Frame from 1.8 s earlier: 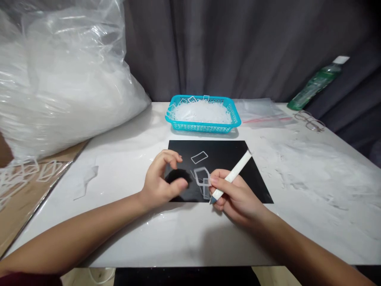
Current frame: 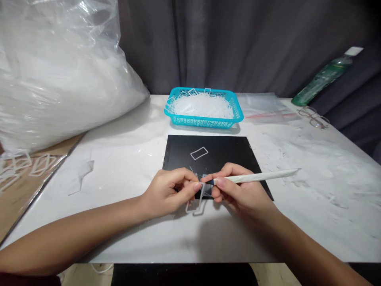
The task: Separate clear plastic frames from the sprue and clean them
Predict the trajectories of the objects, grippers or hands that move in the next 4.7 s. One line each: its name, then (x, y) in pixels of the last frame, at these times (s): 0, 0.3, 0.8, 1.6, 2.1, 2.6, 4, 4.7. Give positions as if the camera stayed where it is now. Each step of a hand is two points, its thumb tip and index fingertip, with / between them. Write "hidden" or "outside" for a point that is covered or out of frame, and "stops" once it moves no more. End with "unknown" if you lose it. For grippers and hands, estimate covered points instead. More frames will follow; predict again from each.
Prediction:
white craft knife: (253, 177) (252, 177) (264, 192) (348, 159) (324, 171) (276, 201) (250, 169) (264, 174)
clear plastic frame: (196, 199) (196, 198) (194, 200) (190, 194) (188, 195) (192, 199) (190, 151) (190, 151)
left hand: (199, 188)/(197, 190) (199, 188)/(197, 190) (200, 189)/(198, 194) (189, 181)/(187, 185) (192, 183)/(188, 187) (198, 188)/(195, 191) (208, 186)/(209, 178) (190, 187)/(203, 190)
right hand: (214, 179)/(218, 183) (215, 178)/(219, 183) (209, 185)/(212, 189) (297, 149)/(297, 150) (264, 151)/(263, 151) (215, 190)/(218, 189) (216, 172)/(216, 175) (225, 165)/(226, 172)

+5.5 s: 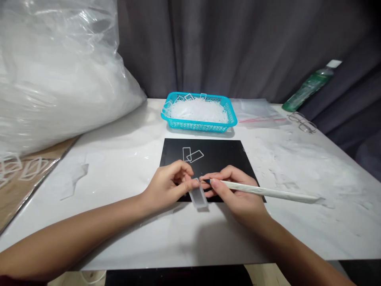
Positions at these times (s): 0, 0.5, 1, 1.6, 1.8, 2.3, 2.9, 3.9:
white craft knife: (265, 191) (347, 182) (347, 165) (234, 177) (222, 175) (217, 174) (224, 171) (224, 180)
clear plastic frame: (198, 195) (168, 153) (179, 167) (190, 182) (189, 184) (189, 181) (191, 184) (192, 183)
left hand: (197, 183)/(191, 179) (162, 145)/(163, 151) (169, 151)/(167, 159) (186, 172)/(187, 169) (181, 192)/(183, 190) (181, 203)/(191, 196) (182, 210)/(197, 198) (181, 208)/(194, 205)
right hand: (210, 180)/(213, 185) (329, 216)/(306, 213) (303, 154)/(304, 160) (201, 186)/(203, 185) (194, 188)/(199, 189) (193, 192)/(196, 193) (198, 186)/(203, 189) (197, 191)/(202, 195)

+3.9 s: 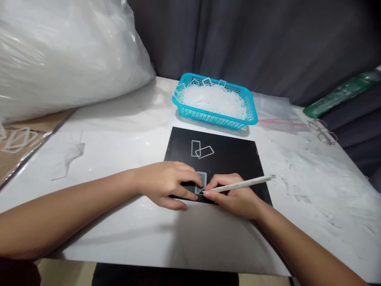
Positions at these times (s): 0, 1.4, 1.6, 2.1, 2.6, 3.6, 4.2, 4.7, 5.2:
white craft knife: (238, 185) (289, 178) (243, 186) (241, 188) (236, 233) (250, 241) (371, 168) (303, 173) (281, 183)
clear plastic frame: (201, 183) (198, 184) (199, 183) (198, 183) (195, 181) (199, 175) (183, 174) (192, 183) (197, 184)
left hand: (186, 208)/(200, 207) (186, 212)/(199, 202) (186, 210)/(200, 199) (187, 209)/(200, 200) (191, 204)/(201, 196) (203, 192)/(198, 197) (185, 172)/(179, 185) (188, 159)/(184, 180) (174, 141)/(212, 162)
right hand: (205, 192)/(209, 196) (237, 174)/(241, 177) (206, 194)/(209, 197) (205, 194)/(207, 197) (207, 190)/(198, 187) (209, 198)/(201, 200) (337, 148)/(336, 155) (264, 156)/(264, 159) (242, 165)/(242, 167)

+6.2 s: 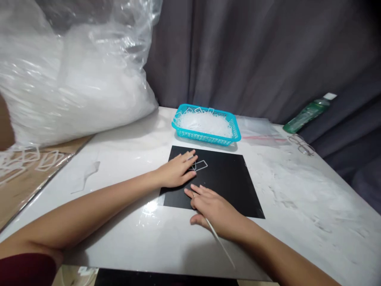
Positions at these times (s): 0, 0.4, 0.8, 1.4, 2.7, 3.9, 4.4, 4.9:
white craft knife: (217, 238) (235, 208) (232, 212) (248, 191) (253, 223) (251, 247) (246, 249) (242, 247)
strip of clear plastic frames: (86, 176) (86, 176) (88, 171) (92, 164) (207, 193) (197, 186) stops
left hand: (195, 172)/(200, 158) (203, 146)/(204, 146) (215, 97)/(208, 104) (92, 172)/(98, 170) (197, 191)/(202, 186) (191, 222)/(206, 200) stops
right hand: (192, 219)/(192, 210) (235, 187)/(238, 191) (221, 191)/(220, 189) (245, 175)/(254, 183) (221, 186)/(236, 195) (214, 214)/(214, 216) (212, 211)/(212, 212) (213, 210)/(212, 215)

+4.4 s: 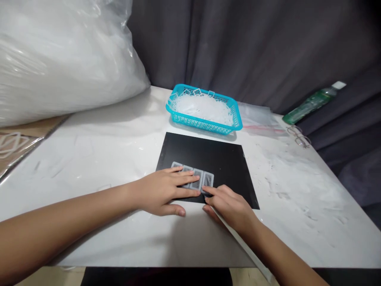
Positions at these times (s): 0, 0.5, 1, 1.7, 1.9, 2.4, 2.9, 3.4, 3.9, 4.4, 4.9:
white craft knife: (241, 242) (237, 240) (287, 206) (368, 237) (252, 255) (234, 209) (230, 174) (211, 204) (185, 261) (265, 275) (301, 181)
strip of clear plastic frames: (192, 178) (191, 179) (192, 178) (188, 184) (184, 180) (194, 186) (194, 200) (176, 211) (167, 250) (172, 204) (175, 205)
left hand: (185, 216)/(200, 193) (186, 216)/(202, 194) (185, 214)/(200, 194) (187, 217)/(205, 192) (197, 219)/(211, 192) (202, 218)/(207, 188) (196, 216)/(195, 203) (194, 192)/(195, 198) (196, 180)/(184, 218) (188, 170)/(175, 181) (195, 165)/(187, 177)
right hand: (208, 204)/(207, 205) (209, 202)/(207, 207) (267, 173)/(263, 172) (328, 194)/(310, 194) (228, 249)/(228, 248) (217, 197)/(211, 196) (209, 188)/(208, 201) (206, 190)/(203, 197) (201, 201)/(201, 209) (228, 214)/(229, 223) (276, 171)/(268, 171)

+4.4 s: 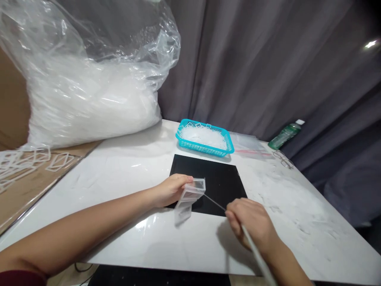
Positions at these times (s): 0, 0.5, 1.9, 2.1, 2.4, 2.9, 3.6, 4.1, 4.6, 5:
white craft knife: (256, 253) (284, 192) (234, 217) (230, 225) (227, 228) (234, 232) (227, 218) (218, 226) (253, 199) (247, 201)
left hand: (197, 179)/(187, 189) (202, 175)/(196, 186) (191, 200)/(197, 188) (190, 205)/(196, 184) (191, 204)/(195, 184) (191, 204)/(195, 184) (182, 202)/(190, 177) (181, 202)/(189, 179) (181, 203)/(190, 180) (174, 206)/(185, 174)
right hand: (228, 211)/(229, 220) (264, 184)/(259, 186) (211, 202)/(205, 193) (207, 213)/(201, 210) (204, 212)/(202, 215) (211, 200)/(207, 203) (203, 204)/(201, 205) (194, 211)/(191, 213) (238, 178)/(236, 176) (222, 190)/(222, 191)

